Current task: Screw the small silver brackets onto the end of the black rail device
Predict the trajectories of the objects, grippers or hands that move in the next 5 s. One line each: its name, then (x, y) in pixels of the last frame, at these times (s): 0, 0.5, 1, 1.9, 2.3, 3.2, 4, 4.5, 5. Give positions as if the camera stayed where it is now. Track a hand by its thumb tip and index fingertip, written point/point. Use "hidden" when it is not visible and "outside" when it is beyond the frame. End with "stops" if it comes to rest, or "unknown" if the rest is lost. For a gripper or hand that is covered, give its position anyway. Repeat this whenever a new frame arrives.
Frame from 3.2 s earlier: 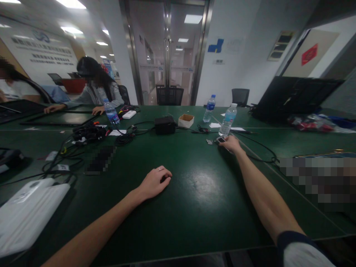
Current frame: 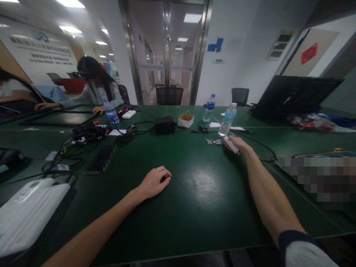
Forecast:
black rail device with white frame: (231, 145) (230, 144) (232, 139) (183, 191) (179, 195) stops
small silver bracket: (209, 141) (209, 141) (209, 141) (209, 141) (209, 141) (209, 141) (209, 140) (204, 148) (195, 164)
right hand: (227, 138)/(225, 141) (225, 135)/(223, 138) (227, 132)/(222, 135) (172, 183)/(185, 183) (188, 171)/(188, 170) (211, 139)/(217, 135) (208, 138)/(211, 137) (194, 157)/(191, 152) (217, 144)/(221, 140)

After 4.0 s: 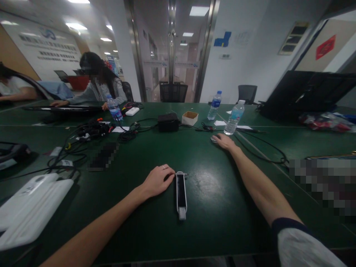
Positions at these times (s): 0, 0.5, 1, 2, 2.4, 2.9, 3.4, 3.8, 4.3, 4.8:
small silver bracket: (214, 139) (209, 147) (198, 164) stops
bunch of small nuts and washers: (230, 142) (230, 142) (230, 142) (206, 158) stops
right hand: (213, 137)/(216, 136) (198, 156)/(195, 151) (222, 144)/(226, 139) (215, 160)/(209, 159) (213, 162)/(211, 162) (214, 159)/(215, 160) (212, 162)/(211, 161) (206, 162)/(206, 163) (207, 164)/(207, 165) (191, 177)/(191, 177)

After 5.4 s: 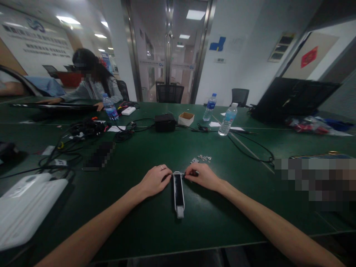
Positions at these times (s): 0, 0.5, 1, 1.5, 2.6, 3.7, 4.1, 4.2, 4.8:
right hand: (187, 177)/(186, 176) (185, 178)/(185, 176) (207, 165)/(205, 164) (198, 167)/(198, 167) (191, 169)/(189, 168) (206, 163)/(207, 164) (190, 176)/(189, 177) (189, 177)/(189, 177) (186, 178)/(185, 177)

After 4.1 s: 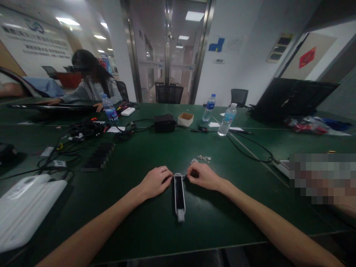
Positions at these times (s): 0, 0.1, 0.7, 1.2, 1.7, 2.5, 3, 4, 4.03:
right hand: (190, 177)/(189, 177) (189, 177)/(188, 177) (185, 179)/(185, 177) (204, 158)/(201, 156) (208, 159)/(205, 157) (210, 158)/(208, 158) (206, 161)/(206, 162) (204, 163)/(203, 162) (204, 163)/(202, 161)

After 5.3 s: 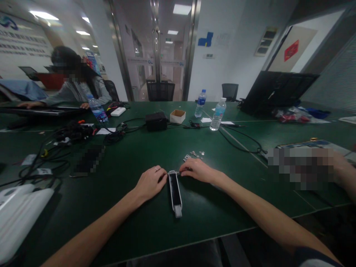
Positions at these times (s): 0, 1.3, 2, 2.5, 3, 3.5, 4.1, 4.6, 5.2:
right hand: (182, 175)/(180, 174) (206, 156)/(202, 156) (195, 162)/(195, 162) (183, 175)/(182, 175) (180, 176)/(178, 173) stops

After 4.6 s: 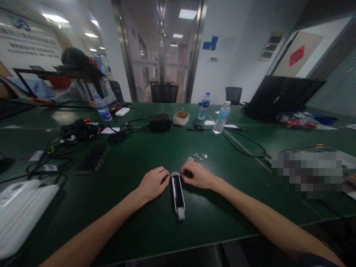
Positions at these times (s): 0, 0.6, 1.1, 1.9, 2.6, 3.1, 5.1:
left hand: (169, 176)/(170, 178) (170, 176)/(170, 178) (169, 176)/(171, 178) (170, 177)/(171, 178) (170, 177)/(171, 177) (170, 177)/(171, 177) outside
right hand: (184, 176)/(182, 175) (182, 177)/(181, 175) (183, 177)/(181, 175) (193, 162)/(192, 160) (207, 157)/(204, 156) (208, 156)/(205, 155) (195, 159)/(194, 159)

